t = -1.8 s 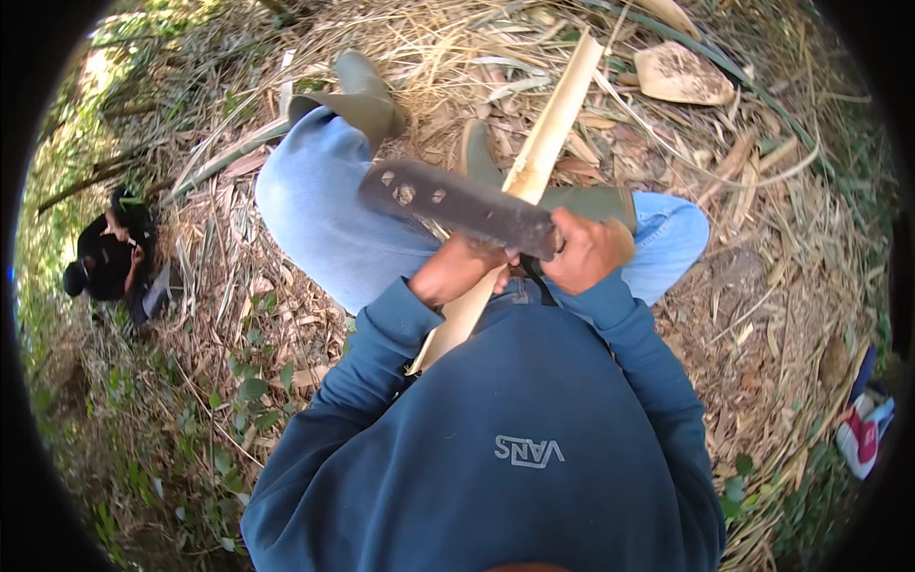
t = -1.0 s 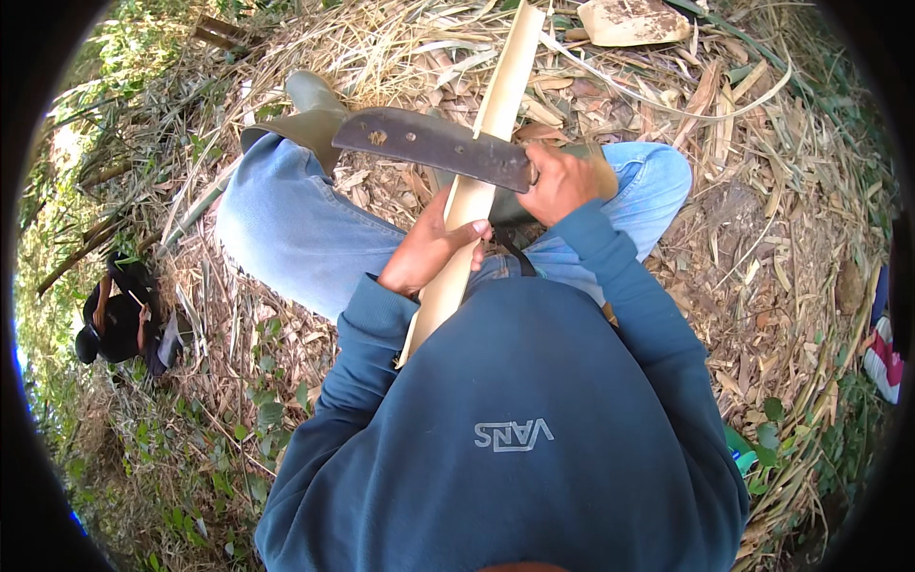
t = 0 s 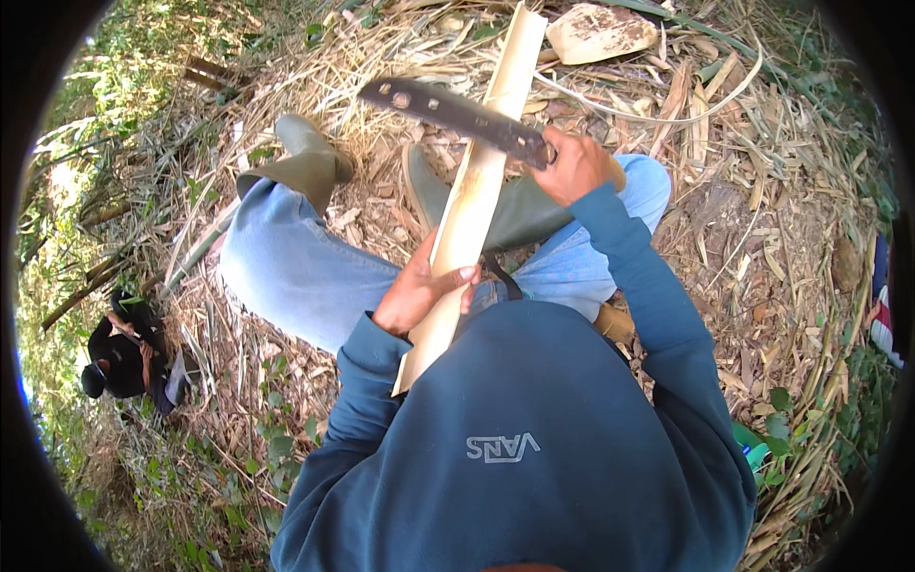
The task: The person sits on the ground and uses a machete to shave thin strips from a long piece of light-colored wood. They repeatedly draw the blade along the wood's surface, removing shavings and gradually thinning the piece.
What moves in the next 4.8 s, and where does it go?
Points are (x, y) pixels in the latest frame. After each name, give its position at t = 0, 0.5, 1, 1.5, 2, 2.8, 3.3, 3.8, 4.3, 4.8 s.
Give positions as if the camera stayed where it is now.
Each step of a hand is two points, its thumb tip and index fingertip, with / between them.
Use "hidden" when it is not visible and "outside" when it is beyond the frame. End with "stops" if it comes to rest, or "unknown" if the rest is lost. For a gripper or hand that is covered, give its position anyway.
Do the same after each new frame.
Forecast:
machete with perforated blade: (493, 130) (506, 108) (465, 175) (479, 153) (483, 149) (495, 145) (480, 193) (510, 115) (504, 151) (560, 120)
long pale split bamboo piece: (479, 179) (485, 173) (473, 175) (475, 184) (478, 183) (473, 180) (474, 184) (485, 170) (487, 176) (461, 165)
left hand: (477, 271)/(471, 228) (479, 273)/(474, 227) (475, 269)/(468, 225) (476, 268)/(469, 223) (478, 270)/(470, 224) (478, 260)/(466, 217) (480, 265)/(463, 217) (479, 269)/(460, 218) (482, 275)/(469, 223) (446, 248)/(460, 235)
right hand: (526, 152)/(543, 146) (543, 146)/(554, 137) (510, 188)/(524, 179) (526, 169)/(542, 161) (530, 167)/(540, 152) (546, 171)/(562, 161) (527, 192)/(533, 175) (545, 150)/(558, 141) (544, 158)/(560, 149) (574, 165)/(589, 166)

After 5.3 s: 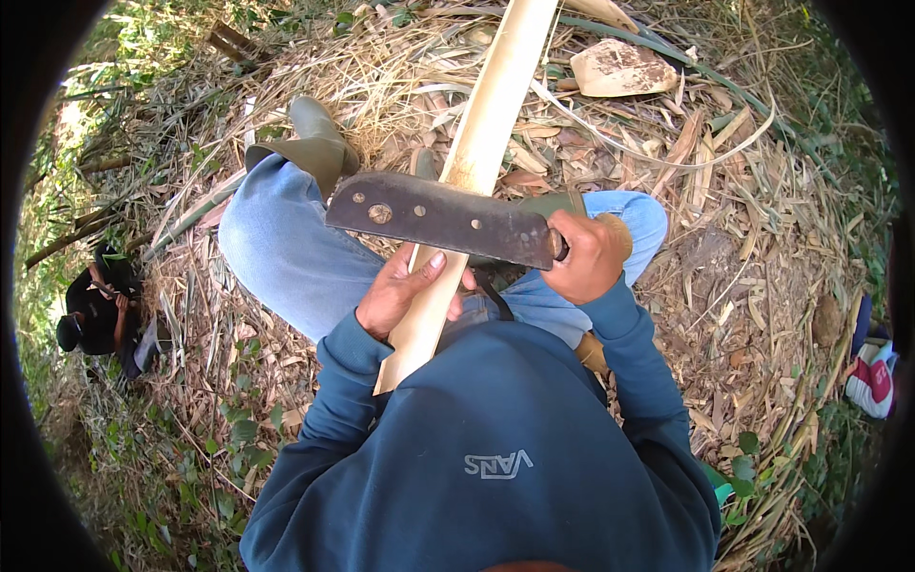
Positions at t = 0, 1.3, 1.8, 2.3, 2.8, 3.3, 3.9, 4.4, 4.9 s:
machete with perforated blade: (479, 227) (452, 249) (452, 256) (461, 262) (500, 205) (432, 151) (378, 176) (339, 195) (390, 126)
long pale split bamboo piece: (466, 183) (461, 204) (456, 225) (438, 251) (390, 259) (363, 235) (376, 215) (386, 191) (395, 174)
thin curled bamboo shaving: hidden hidden hidden hidden (386, 390) (369, 357) (378, 326) (403, 313) (300, 400)
left hand: (440, 254)/(459, 247) (452, 271)/(462, 265) (448, 273)/(462, 264) (414, 331)/(425, 292) (309, 371)/(329, 318) (334, 338)/(282, 260) (343, 322)/(281, 255) (360, 309)/(364, 275) (280, 361)/(293, 377)
right hand: (533, 241)/(556, 236) (508, 262)/(527, 257) (502, 266)/(518, 265) (507, 273)/(524, 271) (537, 250)/(552, 240) (442, 243)/(462, 235) (397, 229)/(405, 215) (404, 233)/(396, 208) (413, 187)/(422, 172)

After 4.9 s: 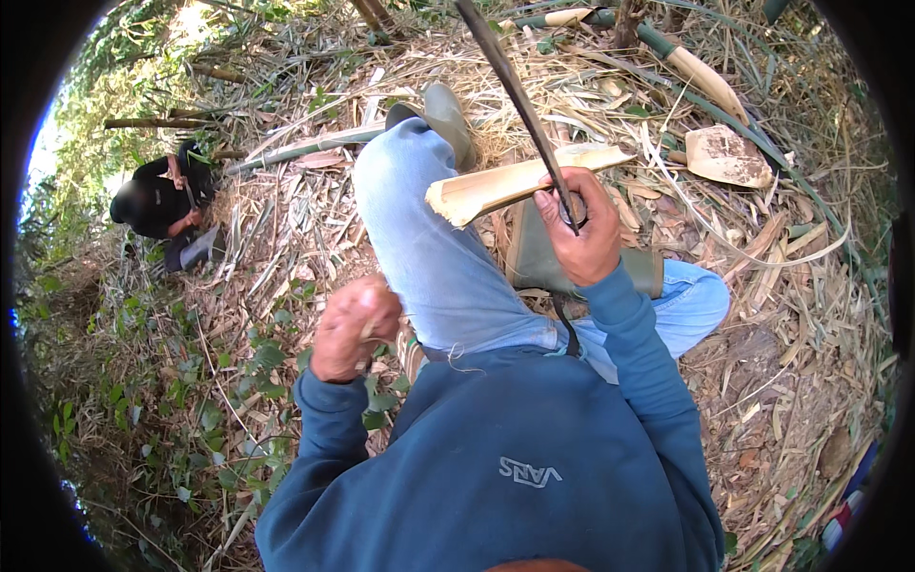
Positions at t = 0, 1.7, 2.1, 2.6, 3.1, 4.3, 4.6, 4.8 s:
machete with perforated blade: (538, 136) (483, 245) (478, 259) (518, 227) (504, 245) (581, 215) (587, 209) (547, 214)
long pale split bamboo piece: (529, 177) (453, 178) (443, 183) (446, 186) (438, 200) (447, 183) (438, 182) (438, 187)
left hand: (372, 292)/(371, 314) (310, 237)/(314, 188) (315, 241)/(320, 206) (313, 244)/(324, 202) (303, 254)/(305, 209) (302, 238)/(307, 193) (289, 230)/(306, 217) (309, 225)/(307, 241)
right hand: (540, 194)/(551, 184) (520, 285)/(535, 274) (523, 288)/(538, 282) (545, 262)/(555, 259) (542, 277)/(552, 277) (586, 234)/(599, 241) (584, 243)/(597, 250) (558, 261)/(571, 259)

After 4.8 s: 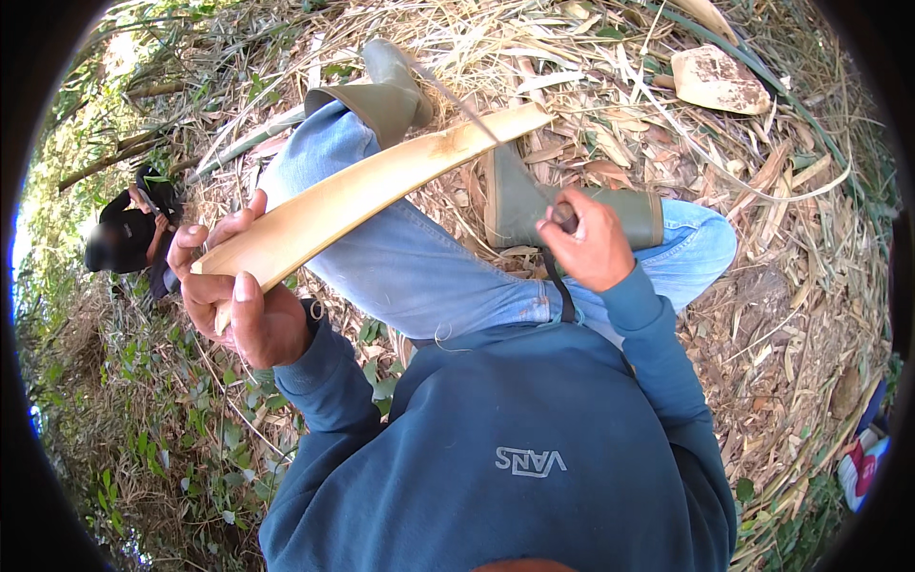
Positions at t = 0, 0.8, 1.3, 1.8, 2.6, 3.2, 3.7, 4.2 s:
machete with perforated blade: (522, 172) (452, 233) (462, 227) (481, 199) (538, 158) (540, 154) (526, 169) (469, 218)
long pale split bamboo piece: (375, 182) (381, 191) (378, 195) (379, 192) (315, 239) (339, 221) (259, 244) (347, 222)
left hand: (236, 280)/(243, 292) (258, 304)/(247, 300) (262, 302)/(243, 289) (260, 292)/(241, 272) (327, 244)/(239, 250) (324, 244)/(321, 260) (273, 256)/(252, 284) (212, 309)/(210, 320)
right hand: (542, 226)/(557, 220) (497, 269)/(512, 254) (502, 261)/(516, 247) (519, 238)/(533, 235) (554, 208)/(566, 213) (556, 208)/(564, 212) (540, 219)/(558, 221) (510, 251)/(525, 248)

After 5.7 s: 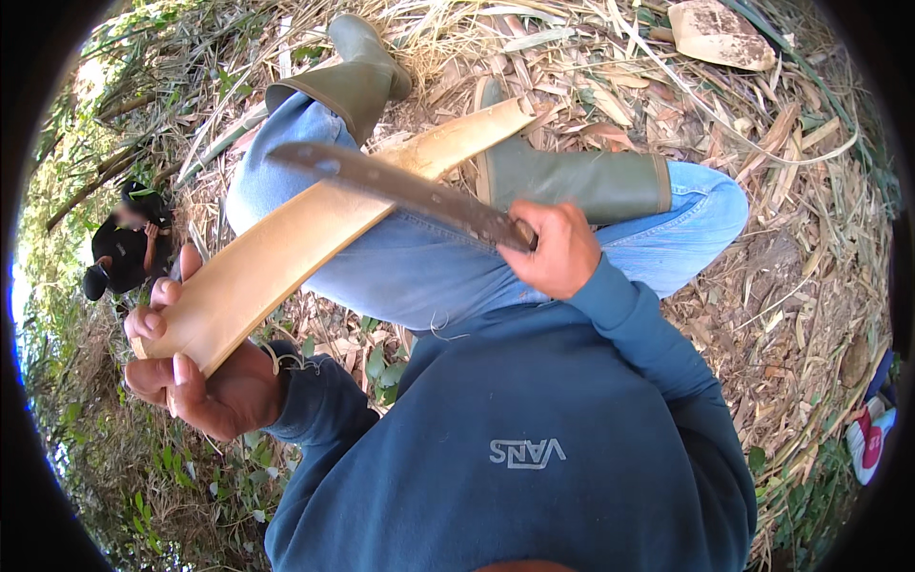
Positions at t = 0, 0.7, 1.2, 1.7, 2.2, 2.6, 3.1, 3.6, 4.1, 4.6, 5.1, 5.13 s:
machete with perforated blade: (455, 209) (499, 183) (532, 190) (577, 172) (572, 184) (587, 143) stops
long pale split bamboo piece: (340, 209) (330, 168) (326, 152) (322, 143) (309, 160) (311, 171) (320, 173) (321, 167) (305, 134) outside outside outside
left hand: (174, 364)/(179, 372) (142, 296)/(149, 306) (130, 271)/(139, 280) (129, 251)/(134, 261) (137, 274)/(119, 259) (143, 293)/(118, 280) (145, 306)/(125, 298) (140, 295)/(122, 285) (111, 222)/(109, 218) unknown
right hand: (508, 232)/(520, 222) (529, 218)/(543, 213) (563, 228)/(577, 227) (589, 203)/(603, 209) (577, 213)/(602, 223) (583, 166)/(606, 165) (579, 159)/(584, 139) (521, 130)/(520, 126) (623, 133)/(627, 116) (463, 62)/(462, 33) (561, 5)/outside (569, 4)/outside

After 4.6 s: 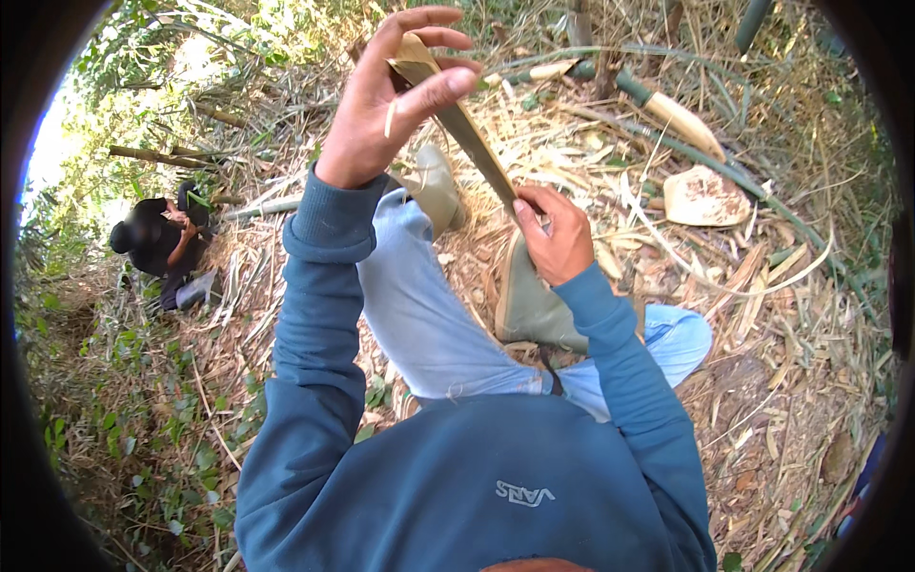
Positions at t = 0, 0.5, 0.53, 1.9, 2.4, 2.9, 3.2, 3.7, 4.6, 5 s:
machete with perforated blade: (580, 279) (580, 279) (580, 279) (580, 279) (582, 283) (536, 260) (541, 255) (545, 263) (552, 258) (597, 268)
long pale split bamboo piece: (472, 143) (565, 138) (568, 139) (582, 227) (582, 217) (577, 231) (573, 236) (585, 246) (588, 249) (570, 213)
left hand: (471, 77)/(449, 19) (507, 156)/(517, 150) (502, 151)/(510, 145) (566, 273)/(572, 268) (568, 276)/(569, 267) (566, 273)/(571, 257) (569, 272)/(569, 261) (577, 281)/(574, 272) (579, 282)/(575, 270) (552, 271)/(555, 263)
right hand: (518, 208)/(521, 190) (579, 181)/(576, 172) (583, 181)/(580, 172) (594, 315)/(603, 302) (583, 325)/(600, 300) (586, 319)/(601, 294) (589, 315)/(604, 289) (589, 318)/(603, 288) (583, 314)/(598, 288) (604, 321)/(605, 320)

